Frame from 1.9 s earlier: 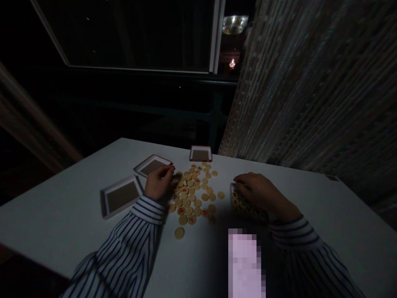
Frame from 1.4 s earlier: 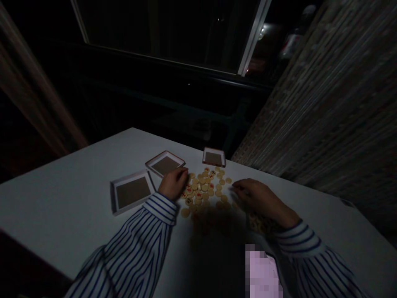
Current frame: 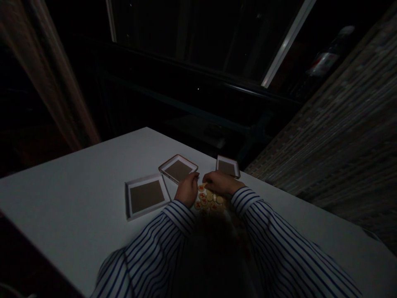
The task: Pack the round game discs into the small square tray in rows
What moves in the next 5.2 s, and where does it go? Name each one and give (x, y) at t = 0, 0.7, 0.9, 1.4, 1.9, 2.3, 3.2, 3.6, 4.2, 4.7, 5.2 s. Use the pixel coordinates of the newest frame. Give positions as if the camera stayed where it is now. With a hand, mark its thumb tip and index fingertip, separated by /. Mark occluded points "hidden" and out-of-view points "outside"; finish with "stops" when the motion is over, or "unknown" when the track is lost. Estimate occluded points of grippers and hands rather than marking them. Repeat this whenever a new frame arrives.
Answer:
round wooden disc with dark character: (205, 184) (205, 175) (205, 176) (204, 176) (206, 175) (212, 173) (210, 179) stops
round wooden disc with red character: hidden hidden hidden hidden hidden hidden hidden hidden (211, 197) (208, 192) (211, 184)
left hand: (195, 179)/(200, 174) (201, 178)/(205, 173) (205, 181)/(207, 173) (206, 179)/(207, 173) (205, 179)/(205, 173) (202, 178)/(203, 171) (199, 180)/(205, 175) (197, 181)/(205, 176) (195, 181)/(202, 175) (196, 181)/(202, 176) (208, 189)/(210, 181)
right hand: (208, 186)/(204, 184) (208, 177)/(204, 177) (207, 175)/(203, 177) (207, 175)/(204, 176) (208, 177)/(202, 173) (211, 176)/(209, 172) (210, 181)/(212, 182) (212, 194)/(208, 191) (214, 201)/(210, 197) (212, 193)/(208, 191) (213, 183)/(209, 183)

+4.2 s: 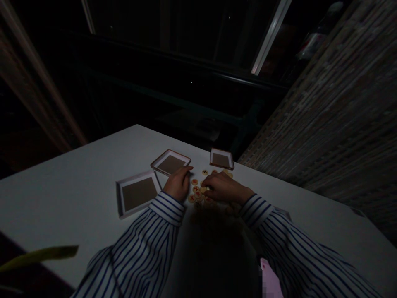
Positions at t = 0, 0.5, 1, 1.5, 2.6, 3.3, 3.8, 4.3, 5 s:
round wooden disc with red character: (204, 190) (201, 184) (202, 176) (196, 176) (195, 190) (193, 175) stops
round wooden game disc: hidden hidden hidden hidden hidden hidden hidden (204, 187) (204, 177)
left hand: (188, 174)/(194, 168) (189, 175)/(195, 170) (200, 182)/(203, 173) (198, 179)/(199, 173) (190, 186)/(188, 190) (188, 187)/(187, 188) (188, 187)/(188, 188) (190, 185)/(190, 185) (201, 181)/(202, 177)
right hand: (207, 193)/(204, 190) (205, 186)/(201, 183) (204, 176)/(201, 176) (200, 176)/(198, 176) (201, 196)/(198, 194) (194, 174)/(194, 174) (208, 185)/(203, 185) (210, 190)/(204, 190) (206, 181)/(203, 176)

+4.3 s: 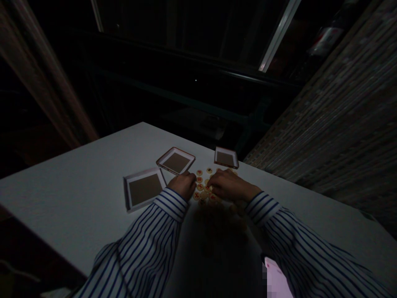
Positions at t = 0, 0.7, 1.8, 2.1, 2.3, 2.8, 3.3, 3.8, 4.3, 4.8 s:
round wooden game disc: (208, 185) (209, 175) (215, 173) (226, 176) (228, 182) hidden hidden hidden hidden hidden
left hand: (195, 183)/(195, 183) (206, 178)/(207, 175) (194, 168)/(193, 167) (195, 169)/(194, 167) (196, 170)/(195, 169) (196, 171)/(196, 169) stops
right hand: (215, 188)/(208, 188) (211, 179)/(208, 174) (217, 174)/(217, 173) (228, 177)/(227, 176) (230, 184)/(229, 182) (231, 185)/(229, 185) (216, 186)/(216, 183) (215, 203)/(212, 199) (229, 207)/(226, 204) (229, 207)/(227, 206)

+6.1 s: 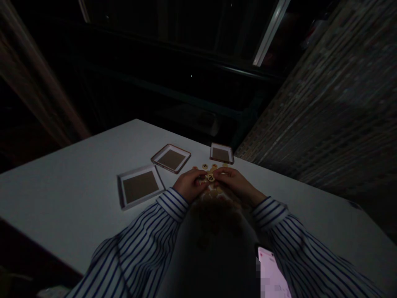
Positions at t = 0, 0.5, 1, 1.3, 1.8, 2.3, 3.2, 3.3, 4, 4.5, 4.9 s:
round wooden disc with dark character: (211, 177) (208, 177) (206, 174) (202, 174) stops
round wooden disc with red character: hidden hidden hidden hidden hidden hidden (211, 177) (212, 179) (208, 173) (205, 174) (194, 177)
left hand: (206, 184)/(207, 175) (208, 182)/(208, 175) (207, 179)/(205, 171) (204, 174)/(202, 168) (202, 172)/(198, 168) (192, 166)/(191, 163) (190, 166)/(191, 165) (191, 167)/(192, 165) (202, 177)/(203, 169) (206, 177)/(206, 171) (194, 178)/(195, 175)
right hand: (213, 175)/(212, 176) (211, 174)/(210, 176) (217, 171)/(212, 170) (229, 161)/(224, 161) (203, 177)/(199, 172) (202, 172)/(202, 170) (212, 179)/(211, 175) (212, 181)/(210, 177) (210, 172)/(211, 172) (207, 172)/(206, 172) (208, 174)/(207, 174)

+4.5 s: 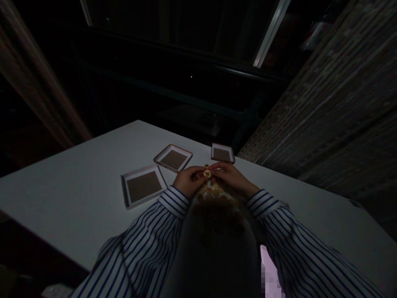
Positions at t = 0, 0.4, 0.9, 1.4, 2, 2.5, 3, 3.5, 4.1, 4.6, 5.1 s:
round wooden disc with red character: (207, 174) (196, 177) (191, 179) (190, 179) hidden hidden hidden hidden hidden hidden hidden
round wooden disc with red character: hidden hidden hidden hidden (205, 179) (206, 176) (205, 169) (204, 172) (206, 173) (205, 175) hidden
left hand: (208, 177)/(208, 171) (196, 177)/(197, 175) (188, 183)/(188, 185) (187, 186)/(188, 188) (191, 175)/(190, 177) (194, 173)/(195, 173) (201, 177)/(203, 167) (204, 175)/(205, 168) (198, 172)/(198, 167) (193, 168)/(193, 165) (193, 169)/(194, 167)
right hand: (209, 172)/(208, 171) (210, 173)/(209, 174) (213, 179)/(209, 180) (209, 178)/(206, 178) (208, 179)/(205, 179) (208, 178)/(205, 176) (208, 171)/(207, 170) (207, 171)/(205, 169) (207, 174)/(206, 172) (207, 176)/(206, 176) (209, 176)/(208, 178)

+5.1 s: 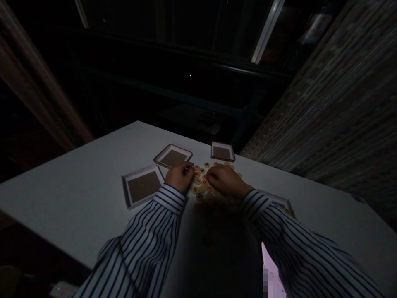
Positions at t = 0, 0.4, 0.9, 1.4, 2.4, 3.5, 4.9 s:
round wooden disc with dark character: hidden hidden hidden (211, 164) (211, 169) (208, 172) (248, 176)
left hand: (193, 168)/(193, 166) (197, 172)/(198, 170) (197, 172)/(199, 171) (198, 172)/(199, 170) (206, 176)/(205, 168) (209, 178)/(208, 169) (255, 183)/(248, 171)
right hand: (209, 175)/(209, 177) (215, 172)/(214, 173) (210, 171)/(209, 172) (211, 164)/(211, 163) (213, 168)/(212, 165) (224, 172)/(223, 170) (276, 187)/(269, 181)

